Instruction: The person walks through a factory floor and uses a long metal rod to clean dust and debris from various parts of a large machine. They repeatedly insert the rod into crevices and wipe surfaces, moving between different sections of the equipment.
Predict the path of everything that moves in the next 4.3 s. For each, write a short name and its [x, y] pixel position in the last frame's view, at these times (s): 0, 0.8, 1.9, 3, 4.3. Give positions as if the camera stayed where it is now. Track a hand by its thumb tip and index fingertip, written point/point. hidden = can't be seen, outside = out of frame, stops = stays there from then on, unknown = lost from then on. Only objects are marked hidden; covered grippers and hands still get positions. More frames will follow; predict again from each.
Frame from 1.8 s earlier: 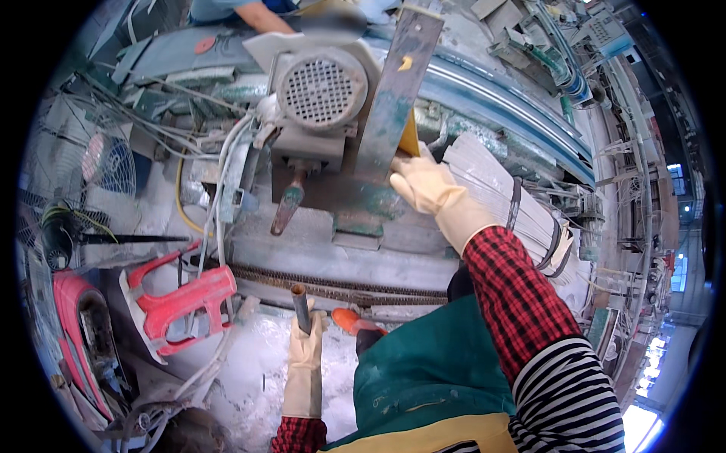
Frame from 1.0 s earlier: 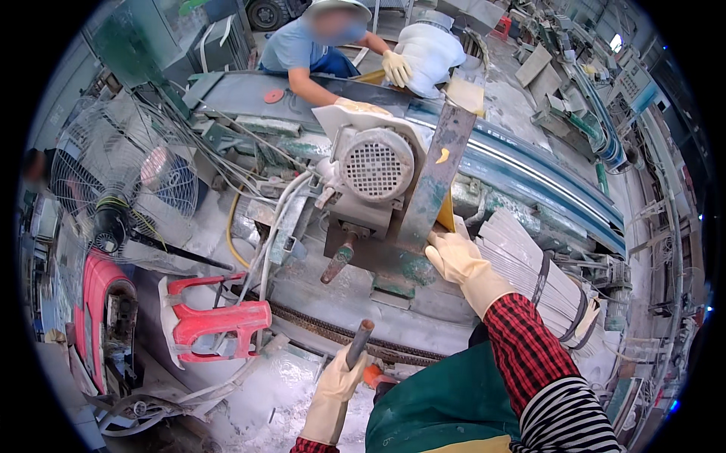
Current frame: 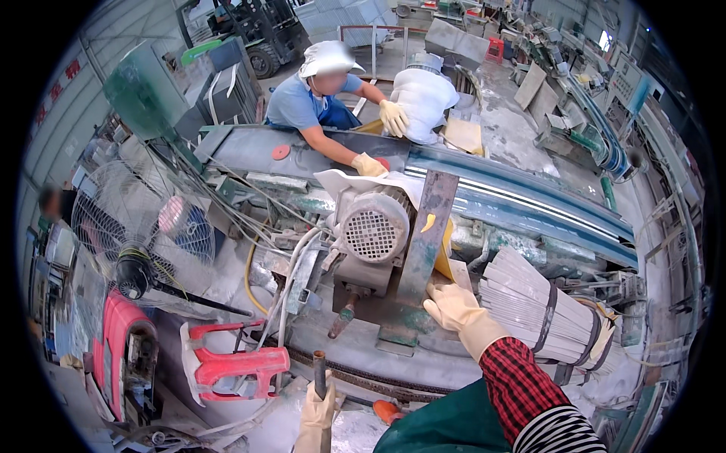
long gray metal pipe: [321, 383] [309, 361] [315, 359] [354, 359] [412, 347]
left hand: [333, 385]/[327, 376] [321, 363]/[315, 357] [314, 373]/[308, 355] [370, 369]/[370, 370] [428, 339]/[425, 328]
right hand: [428, 302]/[435, 291] [427, 306]/[433, 292] [431, 299]/[434, 291] [434, 301]/[436, 293] [493, 380]/[482, 357]

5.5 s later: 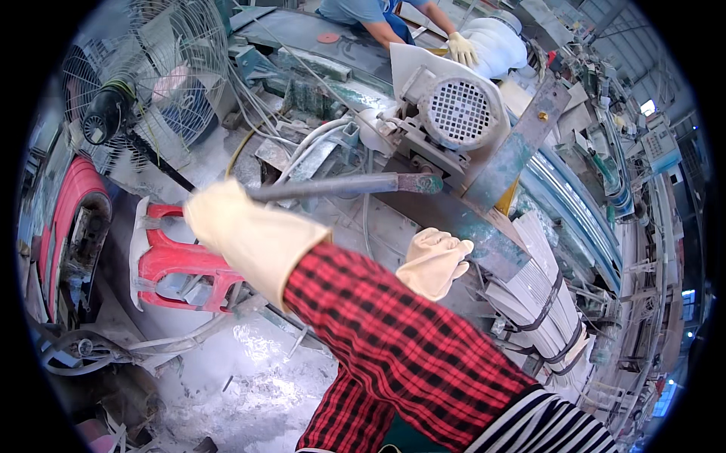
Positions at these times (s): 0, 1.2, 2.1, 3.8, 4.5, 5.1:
long gray metal pipe: [318, 188] [481, 254] [348, 235] hidden [451, 257] [459, 265]
rusty green crank handle: [420, 182] [397, 184] [427, 187] hidden [410, 176] [410, 180]
left hand: [463, 262]/[470, 248] [501, 245]/[500, 232] [431, 283]/[444, 256] [454, 287]/[461, 257] [373, 349]/[373, 333] [482, 284]/[477, 266]
right hand: [210, 223]/[211, 222] [553, 291]/[536, 274] [281, 288]/[284, 287] [295, 28]/[306, 25] [462, 330]/[466, 336] [480, 355]/[477, 344]

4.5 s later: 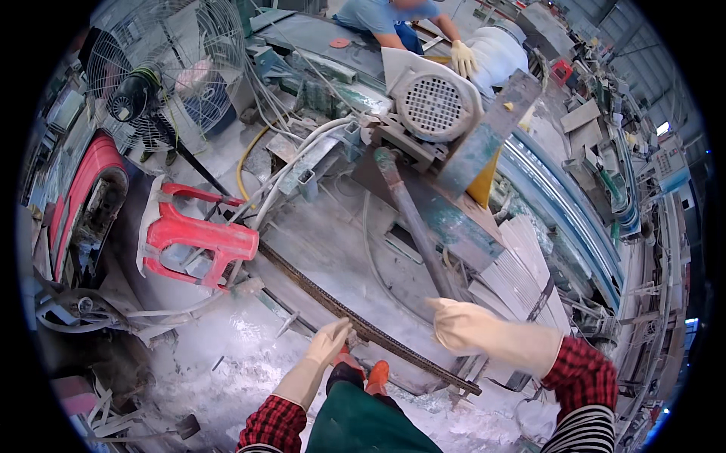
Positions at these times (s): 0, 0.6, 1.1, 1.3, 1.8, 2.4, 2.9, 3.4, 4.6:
long gray metal pipe: [422, 240] [420, 241] [410, 247] [414, 246] [385, 300] [316, 404] [329, 403] [367, 332] [422, 251]
rusty green crank handle: [387, 165] [384, 167] [379, 155] [391, 159] hidden hidden hidden hidden [404, 163]
left hand: [349, 331]/[351, 316] [443, 261]/[443, 247] [373, 298]/[370, 275] [256, 375]/[260, 369] [265, 427]/[266, 420] [241, 445]/[240, 439] [231, 431]/[231, 426] [203, 369]/[205, 360] [202, 345]/[205, 343]
right hand: [431, 314]/[435, 320] [442, 335]/[437, 321] [417, 302]/[417, 282] [412, 301]/[413, 281] [375, 337]/[375, 320] [309, 414]/[309, 408] [330, 425]/[330, 418] [356, 365]/[349, 355] [418, 302]/[409, 298]

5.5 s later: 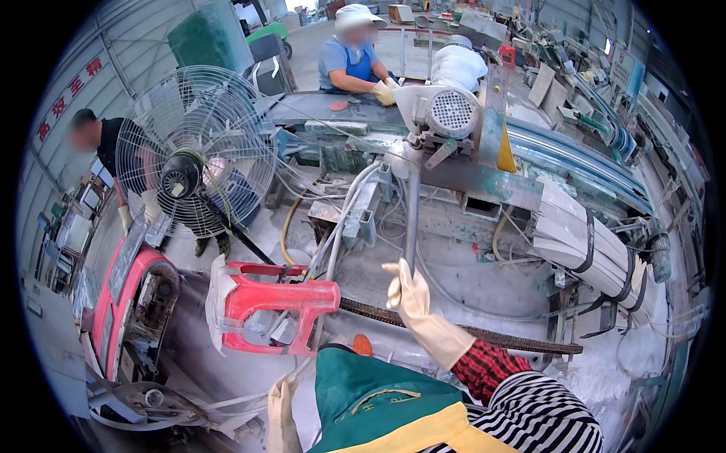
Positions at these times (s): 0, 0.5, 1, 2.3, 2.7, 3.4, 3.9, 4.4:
long gray metal pipe: [412, 221] [415, 216] [389, 183] [355, 137] [376, 94] [442, 100] [482, 108] [488, 106]
left hand: [284, 381]/[285, 375] [281, 392]/[283, 388] [320, 318]/[322, 307] [295, 315]/[300, 308] [284, 325]/[289, 320] [281, 333]/[285, 329] [284, 341]/[287, 335] [273, 345]/[275, 341]
right hand: [402, 259]/[384, 266] [405, 253]/[382, 259] [367, 213]/[346, 216] [329, 126]/[305, 123] [356, 58]/[341, 53] [526, 66]/[514, 37] [515, 93]/[507, 93] [474, 100]/[478, 94]

